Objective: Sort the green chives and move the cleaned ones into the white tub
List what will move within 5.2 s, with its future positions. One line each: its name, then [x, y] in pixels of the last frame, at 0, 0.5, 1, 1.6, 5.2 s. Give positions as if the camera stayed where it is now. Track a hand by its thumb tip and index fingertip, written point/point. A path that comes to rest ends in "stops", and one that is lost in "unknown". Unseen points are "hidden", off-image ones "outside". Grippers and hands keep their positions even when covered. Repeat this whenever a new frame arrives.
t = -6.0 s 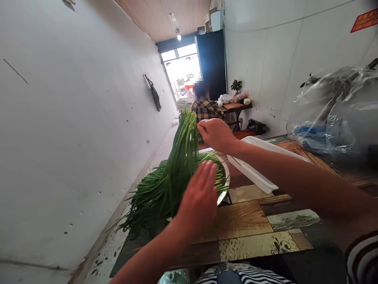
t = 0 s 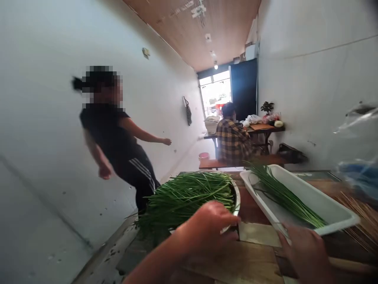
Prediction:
left hand: [235, 235]/[233, 230] [185, 234]/[189, 239] [186, 225]/[189, 231] [190, 224]/[192, 230] [193, 209]/[197, 214]

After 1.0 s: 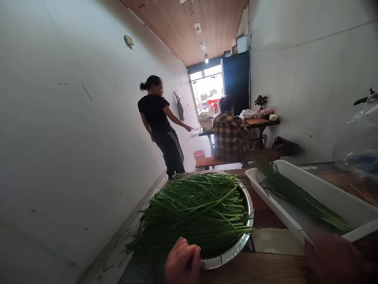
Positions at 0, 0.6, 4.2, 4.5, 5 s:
thin bamboo skewer: hidden hidden hidden [249, 235] [243, 198]
left hand: [195, 246]/[199, 253] [199, 244]/[202, 250] [205, 228]/[210, 234] [240, 215]/[241, 215] [232, 192]/[232, 194]
right hand: [308, 239]/[307, 234] [308, 241]/[307, 234] outside [253, 239]/[249, 227] [242, 202]/[241, 196]

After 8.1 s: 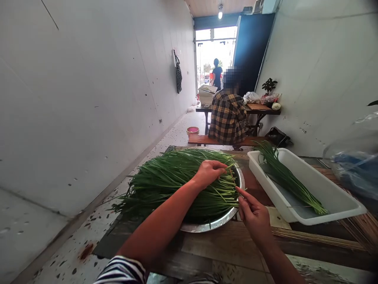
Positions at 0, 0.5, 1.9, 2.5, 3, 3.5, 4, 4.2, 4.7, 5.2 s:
small bunch of green chive stalks: [211, 173] [212, 172] [216, 193] stops
left hand: [225, 170]/[229, 168] [226, 170]/[228, 168] [218, 174]/[224, 176] [216, 180]/[220, 180] [206, 140]/[211, 140] [218, 161]/[219, 158] [225, 167]/[225, 169] stops
right hand: [239, 197]/[235, 187] [239, 197]/[235, 188] [239, 196]/[232, 194] [238, 198]/[231, 195] [241, 197]/[236, 194] [240, 198]/[234, 194] [238, 197]/[231, 194] stops

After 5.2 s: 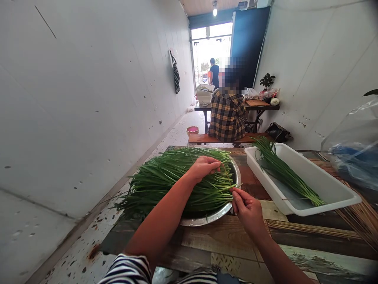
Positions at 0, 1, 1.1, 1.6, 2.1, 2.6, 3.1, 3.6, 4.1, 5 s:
left hand: [223, 163]/[223, 167] [224, 163]/[223, 168] [223, 163]/[223, 167] [224, 163]/[223, 167] [224, 163]/[223, 168] [224, 163]/[223, 168] [225, 164]/[224, 168] [229, 173]/[229, 177] [216, 177]/[220, 181] [224, 167]/[225, 168]

